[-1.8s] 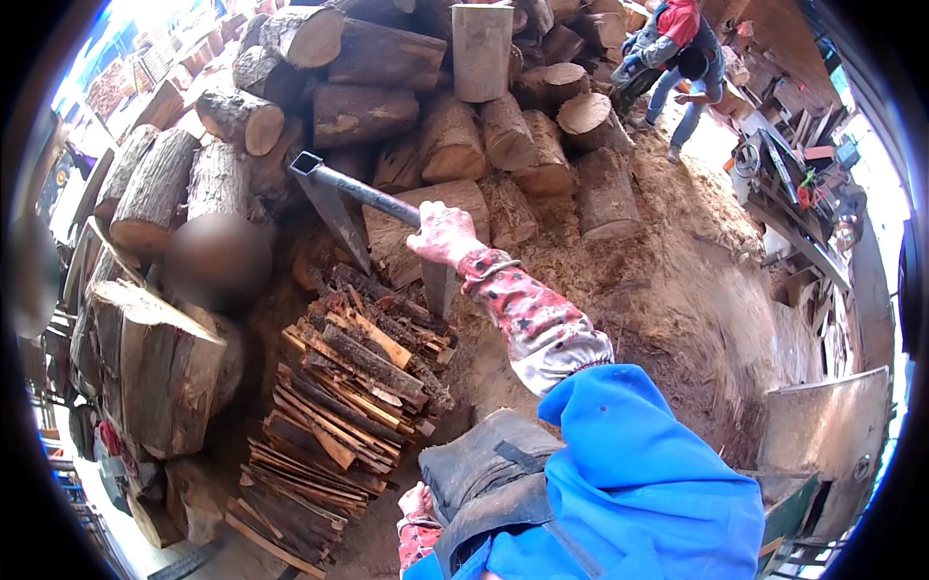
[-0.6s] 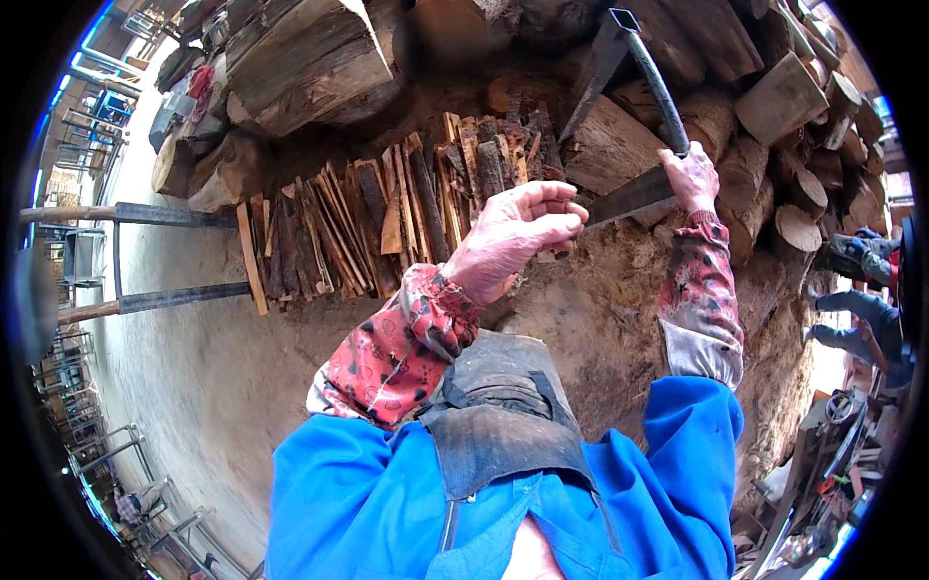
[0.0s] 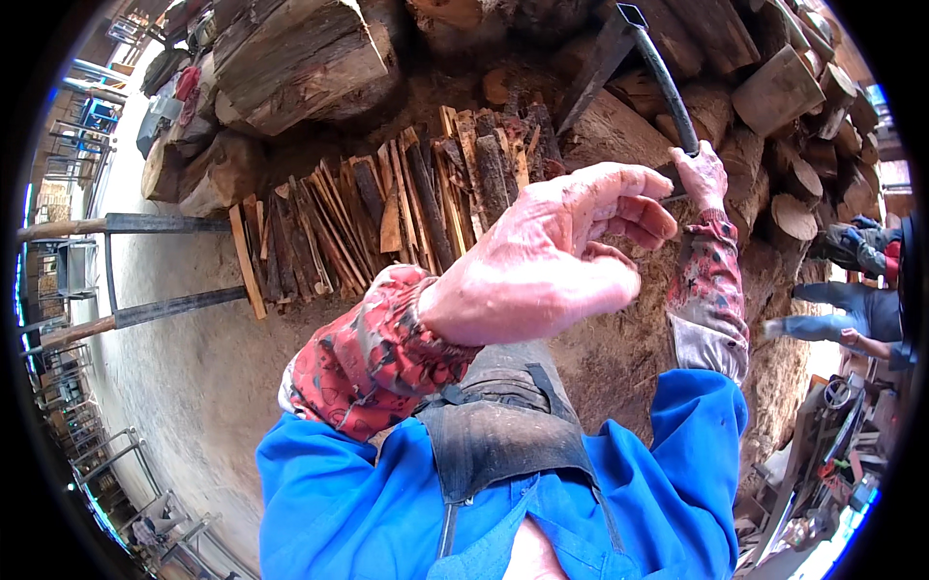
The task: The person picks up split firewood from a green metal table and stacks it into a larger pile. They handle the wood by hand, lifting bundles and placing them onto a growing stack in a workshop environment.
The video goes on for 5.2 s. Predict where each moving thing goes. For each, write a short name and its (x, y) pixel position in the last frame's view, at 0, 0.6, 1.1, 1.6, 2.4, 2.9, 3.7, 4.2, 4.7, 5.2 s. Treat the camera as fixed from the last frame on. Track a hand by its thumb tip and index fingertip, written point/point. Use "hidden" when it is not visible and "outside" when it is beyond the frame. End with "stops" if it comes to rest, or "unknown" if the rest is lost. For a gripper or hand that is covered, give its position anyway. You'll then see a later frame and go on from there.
left hand: (628, 286)/(671, 190) (680, 477)/(760, 439) (675, 449)/(736, 420) (645, 423)/(740, 314) (395, 348)/(388, 343) (408, 322)/(400, 319) (400, 344)/(394, 344) (388, 345)/(380, 346) (386, 358)/(379, 350) (396, 371)/(386, 352)
right hand: (676, 148)/(697, 153) (676, 146)/(698, 153) (673, 147)/(695, 152) (677, 148)/(698, 153) (693, 154)/(707, 156) (693, 152)/(705, 155) (696, 152)/(709, 155) (698, 155)/(707, 159) (689, 151)/(703, 151) (681, 145)/(700, 143)

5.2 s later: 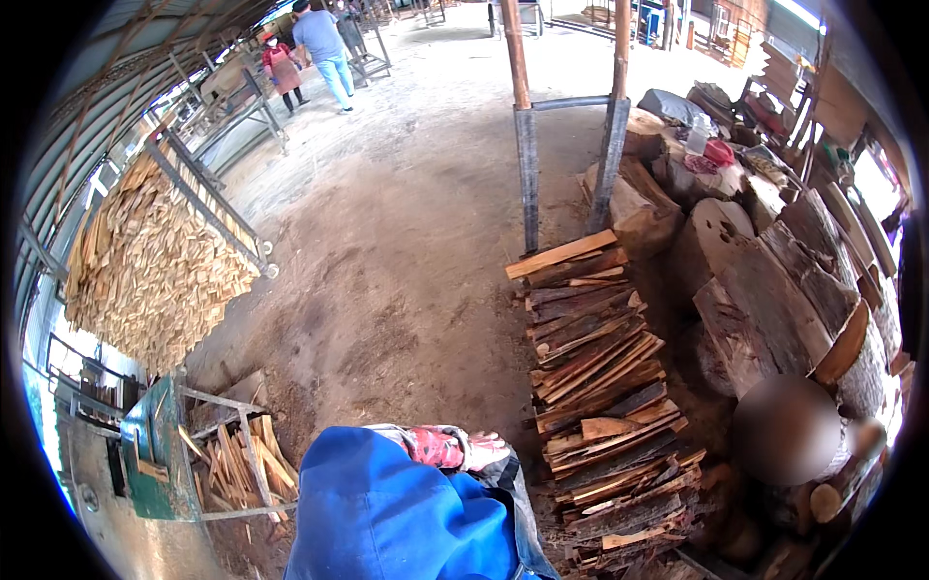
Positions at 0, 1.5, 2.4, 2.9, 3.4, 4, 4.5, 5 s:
left hand: (484, 464)/(501, 454) (461, 471)/(459, 462) (492, 459)/(485, 455) (486, 454)/(483, 445) (501, 448)/(500, 440) (506, 453)/(503, 442) (503, 466)/(500, 457) (501, 510)/(496, 498)

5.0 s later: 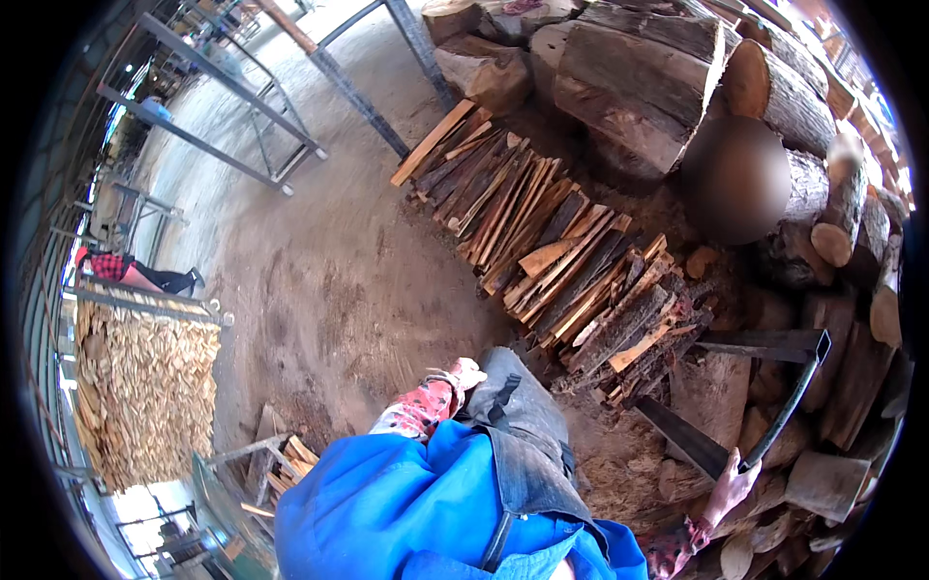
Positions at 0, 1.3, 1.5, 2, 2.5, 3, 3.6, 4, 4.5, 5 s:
left hand: (486, 377)/(477, 369) (489, 386)/(480, 391) (500, 389)/(490, 395) (520, 409)/(507, 408) (519, 420)/(505, 420) (523, 408)/(508, 408) (519, 408)/(507, 411) (518, 412)/(505, 414) (491, 419)/(477, 426) (452, 416)/(446, 424)
right hand: (742, 452)/(759, 456) (741, 451)/(752, 455) (737, 451)/(752, 453) (752, 440)/(774, 428) (757, 432)/(781, 415) (759, 431)/(780, 417) (758, 431)/(781, 416) (759, 433)/(782, 416) (759, 438)/(777, 423) (741, 450)/(773, 452)

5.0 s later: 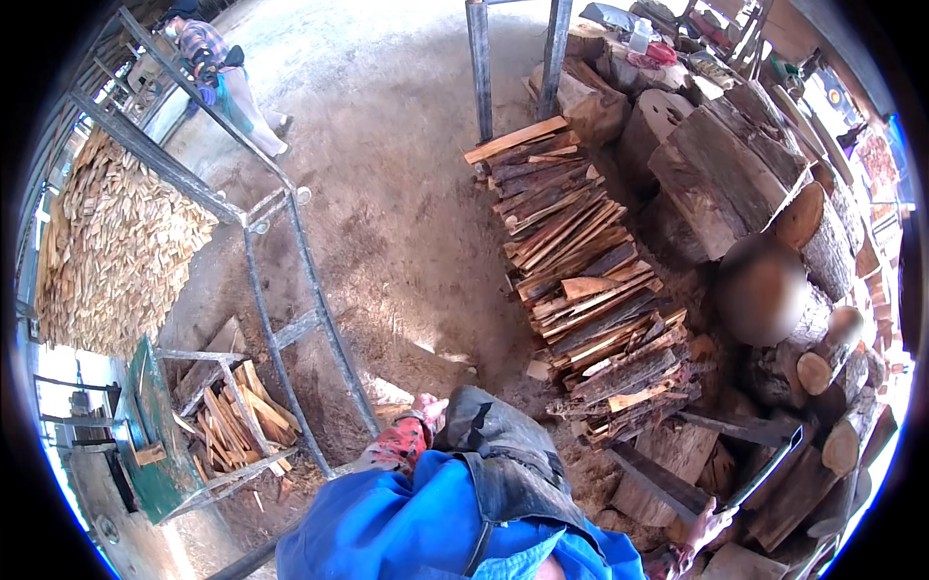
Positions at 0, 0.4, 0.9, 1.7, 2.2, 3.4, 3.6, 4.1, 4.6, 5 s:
left hand: (447, 401)/(438, 407) (412, 386)/(405, 388) (398, 372)/(395, 379) (440, 227)/(433, 228) (463, 44)/(457, 43) outside outside outside outside outside
right hand: (720, 498)/(741, 507) (722, 500)/(740, 506) (721, 502)/(738, 509) (619, 369)/(620, 378) (550, 357)/(544, 364) (467, 290)/(465, 298) (492, 273)/(489, 283) (479, 298)/(477, 306) (486, 270)/(481, 280) (530, 251)/(533, 265)

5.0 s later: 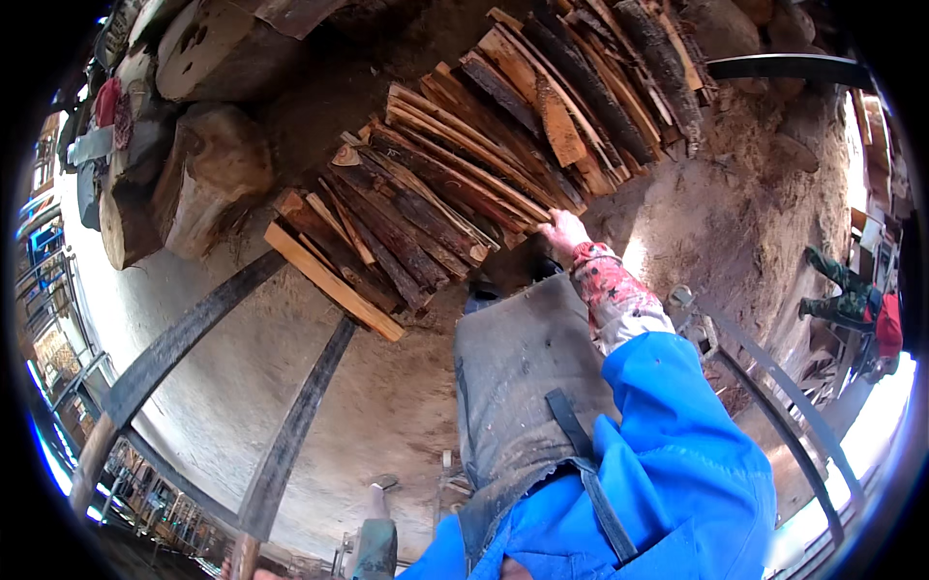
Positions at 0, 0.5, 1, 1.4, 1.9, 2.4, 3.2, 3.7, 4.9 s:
bunch of split firewood slats: (467, 157) (457, 161) (448, 166) (465, 160) stops
left hand: outside/(214, 575) outside outside/(219, 576) outside/(213, 575) outside (215, 563)/(218, 555) (219, 556)/(225, 546) (221, 560)/(232, 557) (275, 503)/(278, 500)
right hand: (540, 226)/(551, 212) (517, 188)/(531, 176) (502, 202)/(517, 202) (541, 215)/(552, 208) (560, 193)/(563, 202) (558, 226)/(573, 225) (568, 262)/(569, 264) (548, 262)/(549, 262) (610, 281)/(610, 278)

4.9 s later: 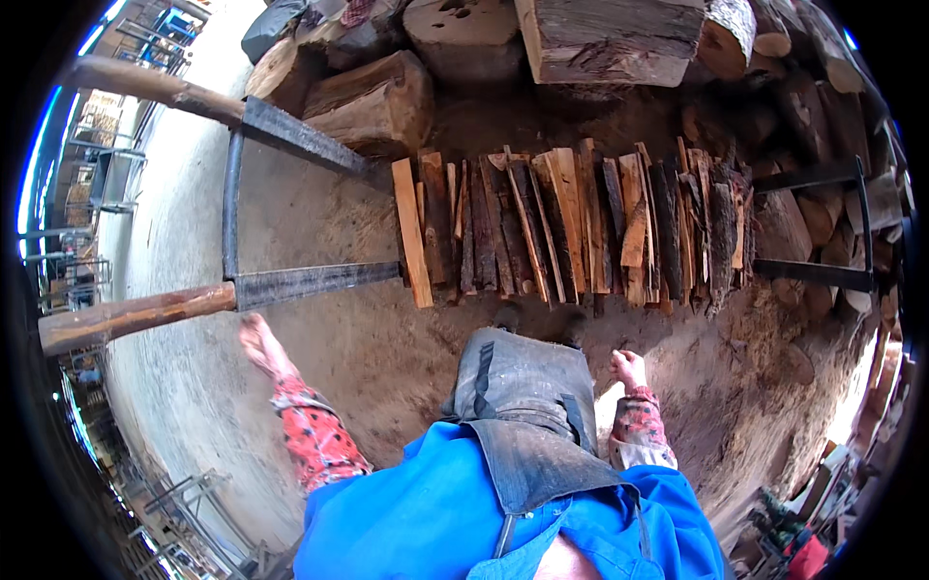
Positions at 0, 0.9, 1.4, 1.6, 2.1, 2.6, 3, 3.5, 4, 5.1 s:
left hand: (252, 311)/(250, 315) (533, 305)/(522, 308) (585, 330)/(570, 329) (602, 324)/(586, 322) (643, 308)/(631, 302) (698, 350)/(690, 348) (723, 368)/(721, 367) (758, 355)/(755, 350) (782, 389)/(778, 385) (772, 479)/(769, 477)
right hand: (613, 351)/(612, 353) (628, 398)/(622, 401) (650, 418)/(645, 420) (647, 424)/(642, 428) (642, 450)/(635, 449) (673, 504)/(659, 513) (698, 521)/(688, 528) (697, 519)/(684, 523) (687, 515)/(679, 517) (682, 502)/(675, 503)

